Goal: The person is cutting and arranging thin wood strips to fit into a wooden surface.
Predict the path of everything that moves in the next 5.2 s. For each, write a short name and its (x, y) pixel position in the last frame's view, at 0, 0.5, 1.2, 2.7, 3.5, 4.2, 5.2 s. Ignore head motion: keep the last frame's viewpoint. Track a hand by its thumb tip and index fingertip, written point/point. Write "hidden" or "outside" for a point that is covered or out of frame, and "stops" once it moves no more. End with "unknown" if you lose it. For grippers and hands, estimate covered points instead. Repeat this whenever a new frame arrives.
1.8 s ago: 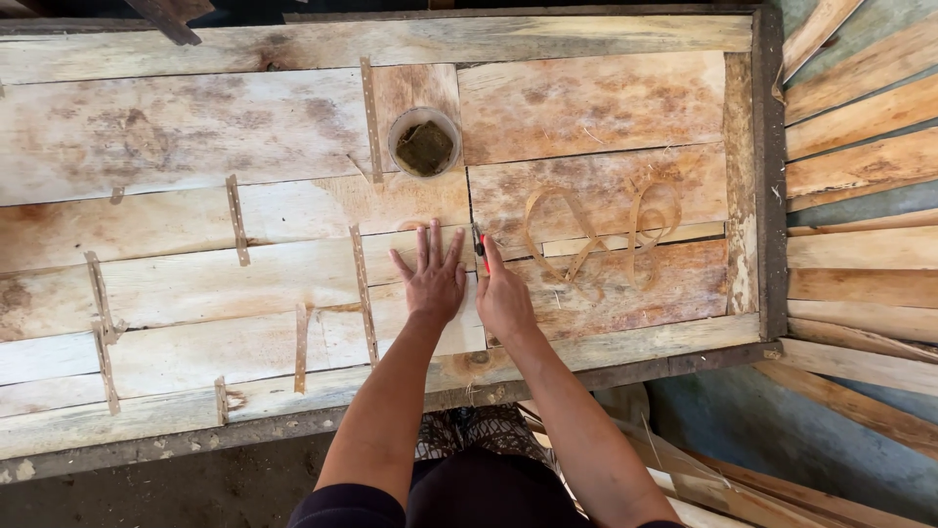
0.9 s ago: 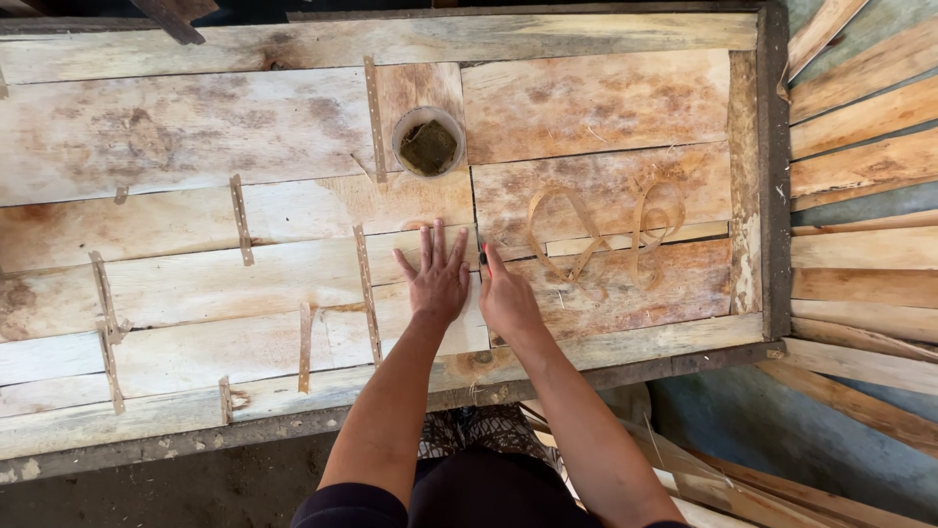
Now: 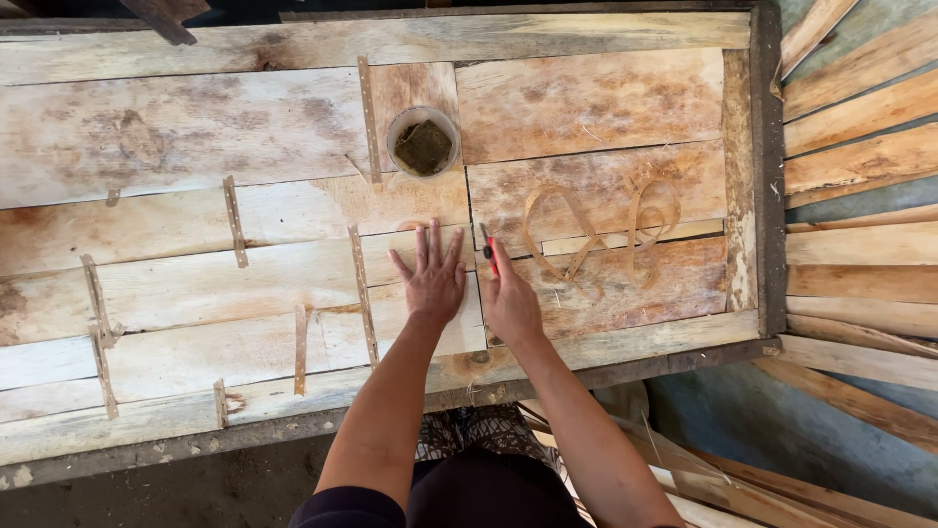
red utility knife: (491, 257) (523, 277) (526, 274) (529, 270) (524, 276) (502, 295) (508, 246)
left hand: (461, 264)/(459, 229) (479, 260)/(454, 229) (477, 259)/(454, 229) (475, 256)/(454, 228) (478, 270)/(465, 235) stops
right hand: (493, 279)/(501, 238) (526, 298)/(531, 259) (529, 296)/(536, 259) (534, 287)/(536, 253) (529, 300)/(536, 258) (507, 316)/(506, 274) (511, 267)/(517, 227)

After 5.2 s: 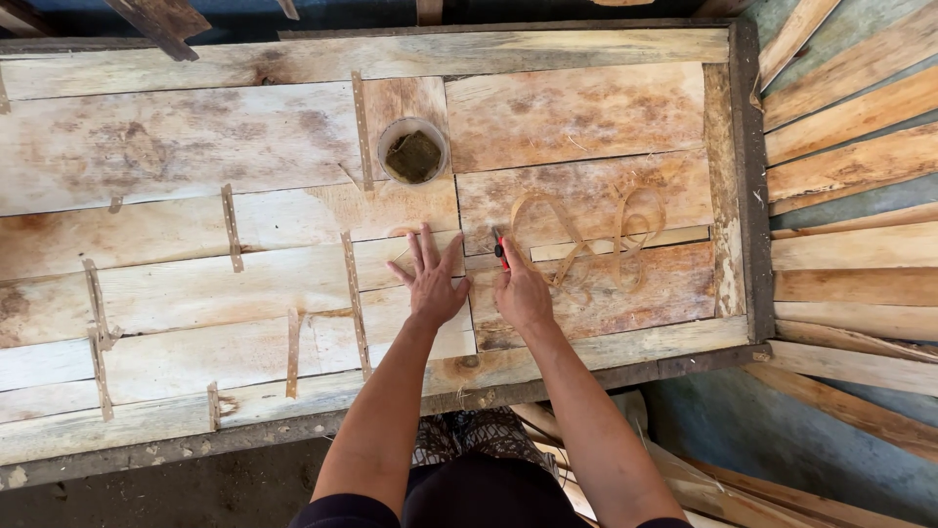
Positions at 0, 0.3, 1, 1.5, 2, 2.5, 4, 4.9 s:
red utility knife: (501, 252) (500, 253) (476, 255) stops
right hand: (504, 273)/(509, 234) (504, 274)/(508, 234) (479, 274)/(482, 236) (480, 270)/(483, 235) (485, 270)/(486, 236) (484, 268)/(480, 232) (487, 267)/(481, 231) (483, 271)/(491, 234)

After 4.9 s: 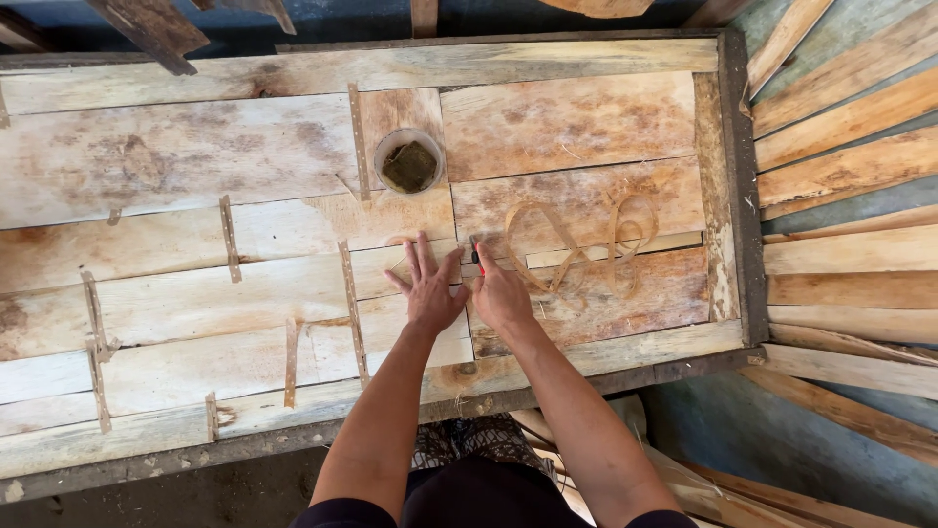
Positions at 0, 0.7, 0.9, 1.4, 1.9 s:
red utility knife: (478, 261) (499, 284) (482, 302) (442, 325) (431, 330)
left hand: (468, 290)/(462, 253) (441, 285)/(461, 250) (438, 280)/(455, 249) (410, 286)/(409, 270) (392, 299)/(396, 317)
right hand: (480, 279)/(487, 242) (497, 298)/(506, 291) (482, 317)/(488, 310) (445, 337)/(451, 322) (444, 259)/(447, 271)

